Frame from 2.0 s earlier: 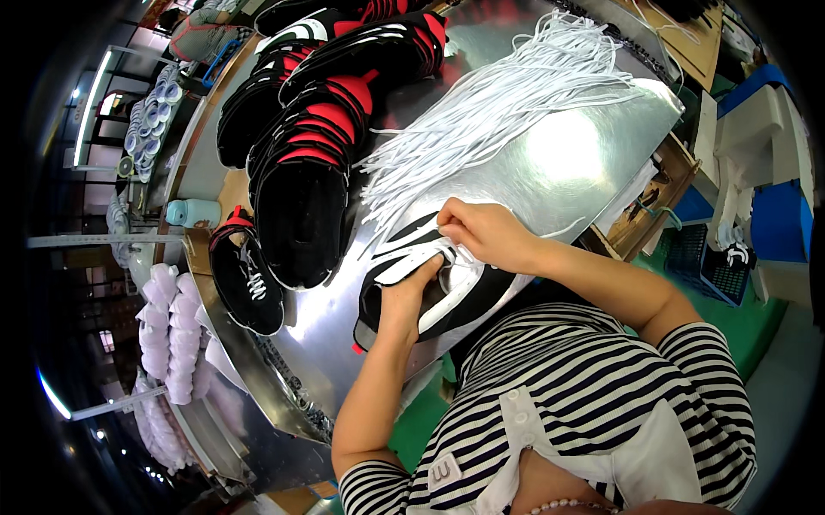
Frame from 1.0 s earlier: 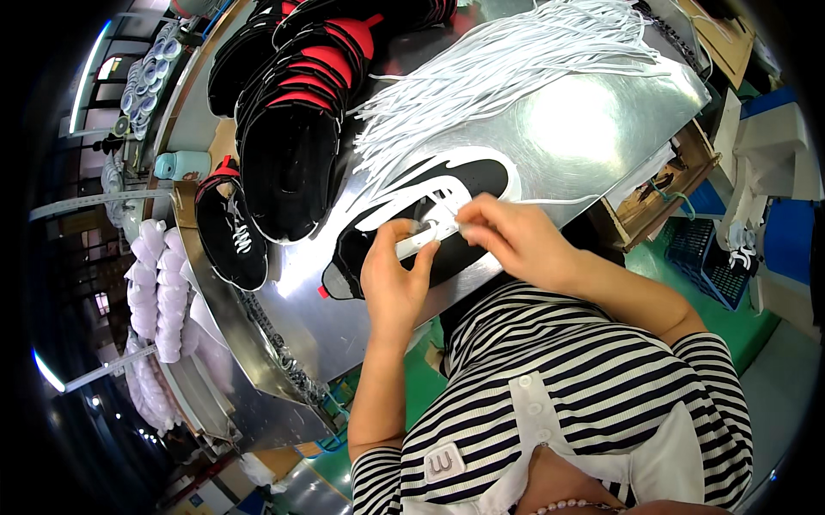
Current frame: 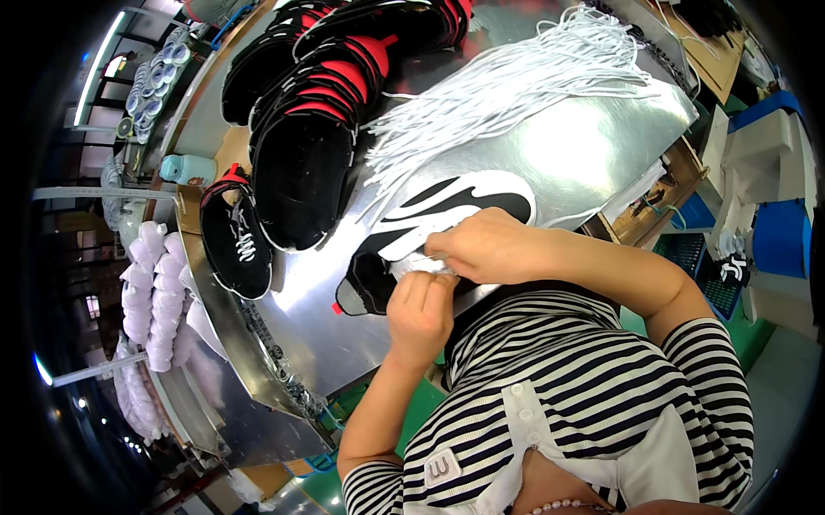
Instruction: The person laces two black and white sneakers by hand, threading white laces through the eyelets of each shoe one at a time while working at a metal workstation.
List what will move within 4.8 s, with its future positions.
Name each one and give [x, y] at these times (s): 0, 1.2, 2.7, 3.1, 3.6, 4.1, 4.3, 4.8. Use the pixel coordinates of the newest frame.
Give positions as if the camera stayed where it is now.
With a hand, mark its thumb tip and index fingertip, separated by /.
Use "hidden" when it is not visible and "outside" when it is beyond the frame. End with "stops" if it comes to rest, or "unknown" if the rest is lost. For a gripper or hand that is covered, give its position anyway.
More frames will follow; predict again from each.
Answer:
black and white sneaker upper: [432, 245] [431, 263] [429, 244] [437, 236] [419, 213] [424, 233] stops
white shoelace: [432, 257] [462, 259] [459, 238] [468, 239] [448, 220] stops
small metal lacing tool: hidden [471, 234] [496, 231] [509, 299] [504, 304] [465, 197] [469, 196] [486, 242]
left hand: [450, 279]/[448, 279] [437, 254]/[410, 237] [453, 272]/[440, 252] [457, 251]/[445, 239] [439, 245]/[432, 230] [452, 252]/[439, 236] [455, 247]/[438, 240] [455, 244]/[434, 241]
right hand: [451, 261]/[436, 249] [459, 242]/[457, 223] [500, 241]/[499, 224] [515, 298]/[509, 289] [493, 316]/[493, 308] [456, 208]/[454, 196] [461, 206]/[464, 188] [483, 248]/[490, 237]

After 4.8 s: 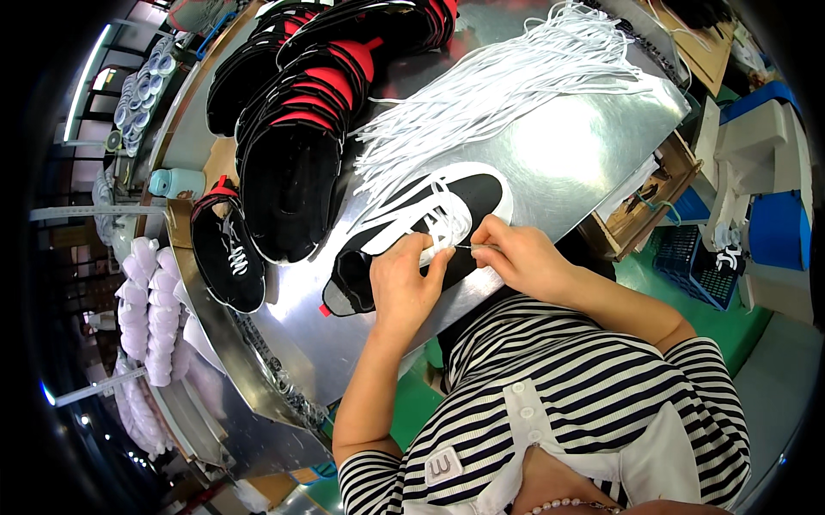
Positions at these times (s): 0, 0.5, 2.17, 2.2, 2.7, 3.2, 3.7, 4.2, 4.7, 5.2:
black and white sneaker upper: [418, 241] [418, 248] [417, 267] [416, 267] [417, 262] [417, 260] [427, 274] [431, 265] [423, 245] [418, 250]
white shoelace: [445, 227] [459, 262] [443, 255] [441, 255] [448, 259] [450, 262] [454, 270] [442, 258] [442, 244] [435, 238]
small metal lacing tool: [480, 247] [503, 246] [441, 211] [439, 215] [448, 235] [458, 224] [468, 214] [450, 252] [477, 289] [458, 249]
left hand: [448, 251]/[427, 248] [443, 275]/[434, 275] [415, 246]/[388, 228] [420, 245]/[390, 230] [430, 251]/[393, 234] [419, 259]/[387, 229] [443, 281]/[416, 230] [429, 260]/[418, 228] [412, 256]/[391, 226] [429, 284]/[413, 271]
right hand: [477, 254]/[483, 242] [502, 254]/[502, 232] [427, 231]/[424, 225] [428, 232]/[425, 226] [453, 240]/[457, 231] [449, 240]/[446, 223] [459, 223]/[452, 209] [454, 253]/[439, 249] [467, 294]/[454, 281] [440, 263]/[446, 260]

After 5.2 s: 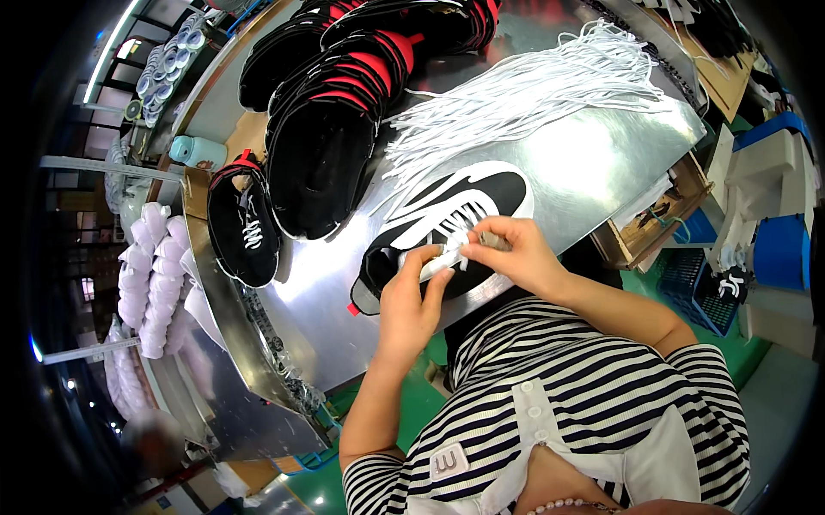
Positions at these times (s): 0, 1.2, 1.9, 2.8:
black and white sneaker upper: [443, 238] [451, 245] [433, 269] [236, 225]
white shoelace: [462, 228] [472, 238] [459, 263] [239, 242]
small metal lacing tool: [483, 241] [489, 197] [465, 205] [434, 91]
left hand: [450, 273]/[436, 258] [466, 279]/[461, 259] [416, 328]/[402, 309] [278, 196]/[249, 183]
right hand: [465, 252]/[470, 251] [494, 213]/[492, 207] [468, 210]/[460, 207] [438, 99]/[444, 93]

